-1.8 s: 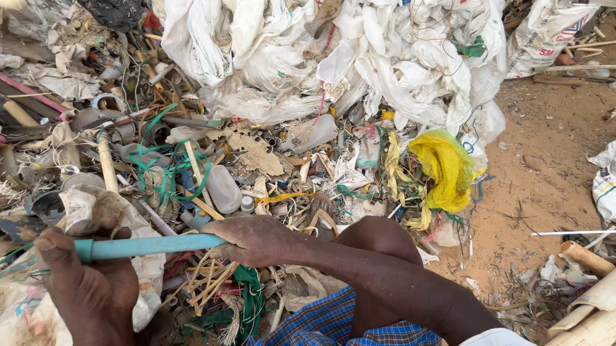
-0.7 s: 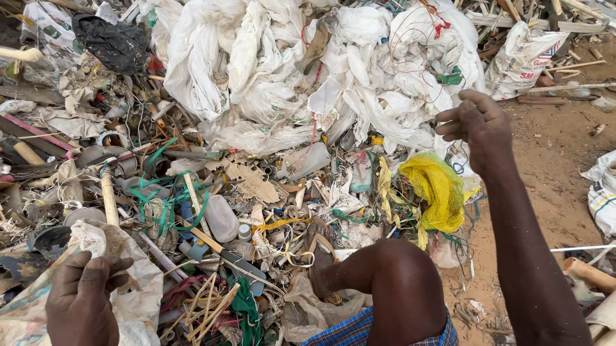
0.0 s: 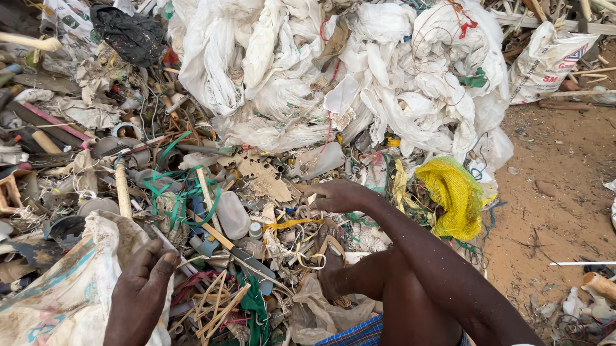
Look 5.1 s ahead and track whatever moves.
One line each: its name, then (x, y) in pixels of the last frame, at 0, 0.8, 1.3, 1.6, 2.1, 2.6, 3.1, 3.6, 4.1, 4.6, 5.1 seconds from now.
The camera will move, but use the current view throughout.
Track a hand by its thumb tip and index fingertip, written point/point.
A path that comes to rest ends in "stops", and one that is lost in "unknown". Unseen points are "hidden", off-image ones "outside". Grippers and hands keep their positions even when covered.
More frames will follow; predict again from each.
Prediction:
long bent tan plastic strip: (218, 304) (218, 304) (218, 304) (252, 301) (241, 248) (214, 229) (221, 231) (191, 230) (209, 226) (221, 224) (256, 258)
left hand: (172, 252)/(170, 242) (207, 303)/(195, 280) (225, 295)/(215, 280) (240, 298)/(235, 269) (259, 283)/(231, 237) (236, 248)/(233, 248) (238, 242)/(246, 245) (176, 242)/(194, 245) (114, 282)/(154, 267) (210, 254)/(217, 260) (213, 278)/(208, 269)
right hand: (313, 208)/(305, 195) (282, 276)/(266, 256) outside/(264, 345) (277, 297)/(273, 293) (293, 251)/(288, 251) (297, 222)/(276, 199) (275, 242)/(273, 200) (282, 244)/(282, 213) (288, 254)/(285, 242) (303, 166)/(303, 157) (298, 204)/(283, 194)

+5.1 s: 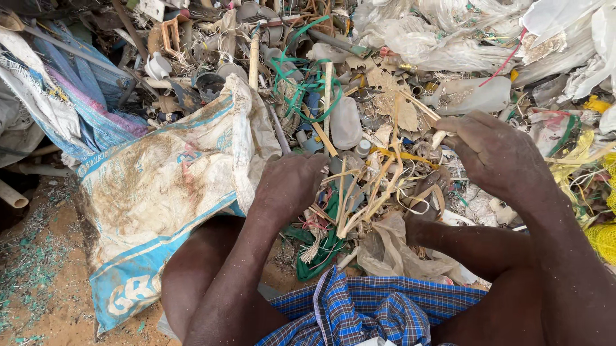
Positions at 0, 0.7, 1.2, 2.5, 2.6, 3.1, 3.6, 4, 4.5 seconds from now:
long bent tan plastic strip: (380, 178) (378, 185) (354, 166) (362, 162) (360, 162) (353, 186) (356, 166) (342, 149) (332, 148)
thin white string: hidden hidden (394, 198) (583, 79) (583, 77) (569, 80) (463, 102) (456, 117) (491, 99)
left hand: (326, 177)/(323, 167) (369, 191)/(375, 169) (366, 194)/(362, 181) (334, 162)/(336, 170) (334, 161)/(336, 167) (352, 179)/(351, 165) (441, 169)/(439, 143) (412, 149)/(416, 164) (405, 142)/(404, 164)
right hand: (451, 140)/(438, 122) (385, 201)/(372, 172) (404, 191)/(392, 176) (574, 89)/(564, 64) (576, 90)/(567, 66) (585, 78)/(553, 77) (460, 109)/(433, 111) (479, 114)/(448, 109) (492, 112)/(467, 105)

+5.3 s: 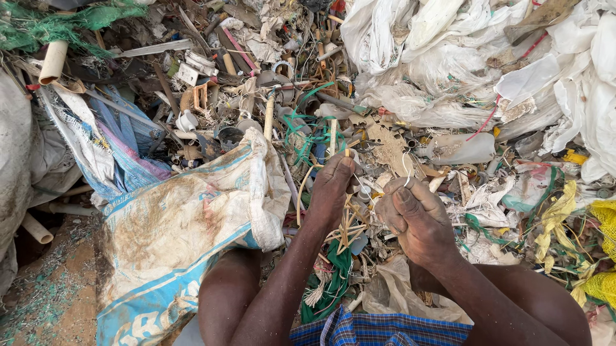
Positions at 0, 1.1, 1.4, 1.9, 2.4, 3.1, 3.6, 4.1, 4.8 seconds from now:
long bent tan plastic strip: (332, 202) (296, 214) (299, 212) (302, 203) (293, 207) (304, 212) (334, 197) (348, 193) (321, 209)
thin white string: (385, 189) (381, 251) (418, 264) (467, 238) hidden hidden (370, 224) (434, 138) hidden
left hand: (349, 159)/(360, 162) (197, 132)/(208, 128) (172, 134)/(182, 127) (131, 147)/(142, 142) (107, 160)/(118, 155) (192, 131)/(204, 120) (315, 163)/(315, 146) (337, 205)/(336, 203) (326, 193)/(332, 186)
right hand: (408, 192)/(386, 196) (459, 266)/(441, 263) (478, 252)/(461, 249) (545, 251)/(526, 244) (556, 205)/(544, 199) (327, 231)/(325, 224) (356, 197)/(348, 199) (450, 149)/(438, 154) (466, 168)/(465, 167)

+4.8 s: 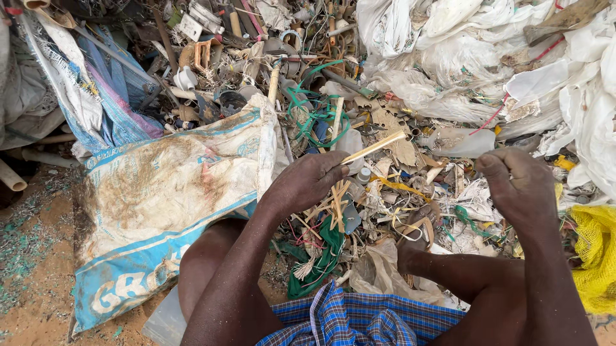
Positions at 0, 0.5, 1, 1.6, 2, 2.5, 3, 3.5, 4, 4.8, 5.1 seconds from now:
long bent tan plastic strip: (339, 185) (351, 190) (332, 181) (300, 195) (298, 202) (304, 198) (299, 197) (300, 198) (317, 202) (323, 211) (329, 207)
short tan plastic strip: hidden hidden hidden hidden (488, 219) (458, 220) (403, 217) (395, 221) (412, 197) (398, 129) (337, 135)
left hand: (347, 169)/(351, 163) (348, 189)/(355, 177) (365, 202)/(368, 189) (366, 186)/(367, 177) (361, 172)/(360, 168) (362, 169)/(360, 160) (366, 168)/(365, 158) (368, 173)/(369, 161) (380, 197)/(376, 186) (399, 276)/(402, 270) (399, 286)/(401, 282)
right hand: (487, 160)/(485, 159) (410, 184)/(393, 173) (395, 198)/(388, 186) (387, 188)/(388, 172) (375, 196)/(377, 178) (381, 183)/(382, 165) (380, 171)/(370, 171) (378, 171)/(367, 167) (415, 142)/(405, 139) (440, 119)/(453, 109) (369, 131)/(372, 128)

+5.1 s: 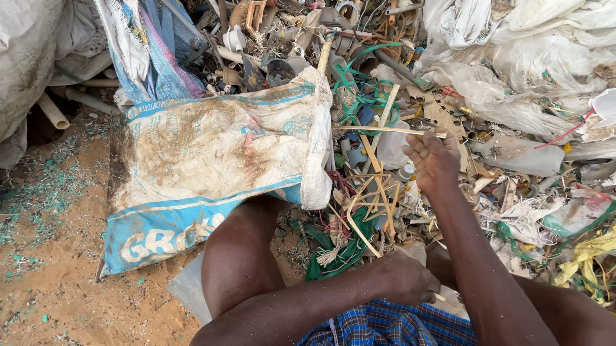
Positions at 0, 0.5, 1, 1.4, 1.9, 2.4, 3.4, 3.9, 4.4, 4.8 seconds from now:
long bent tan plastic strip: (368, 205) (360, 198) (391, 192) (386, 193) (382, 197) (378, 197) (395, 200) (393, 210) (391, 189) (383, 185)
thin white string: hidden hidden hidden hidden hidden hidden (392, 228) (461, 223) hidden hidden
left hand: (432, 302)/(432, 297) (436, 272)/(434, 269) (438, 224)/(440, 219) (439, 221)/(436, 223) (433, 210)/(435, 216) (423, 194)/(430, 198) (380, 144)/(387, 148) (406, 160)/(415, 166) (432, 204)/(438, 209) (433, 216)/(438, 205)
right hand: (428, 132)/(431, 129) (438, 146)/(429, 144) (471, 222)/(454, 199) (451, 216)/(442, 203) (449, 205)/(445, 196) (442, 206)/(439, 200) (406, 272)/(408, 266) (469, 221)/(454, 219) (457, 211)/(444, 205) (451, 213)/(439, 205)

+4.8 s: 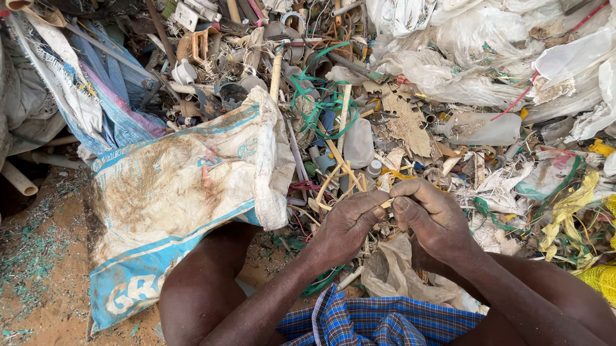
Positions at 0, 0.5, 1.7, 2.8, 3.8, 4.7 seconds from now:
long bent tan plastic strip: (332, 189) (326, 188) (307, 180) (311, 179) (330, 190) (339, 195)
left hand: (382, 210)/(389, 198) (383, 214)/(389, 203) (376, 220)/(387, 202) (371, 221)/(384, 201) (381, 215)/(385, 201) (379, 214)/(385, 199)

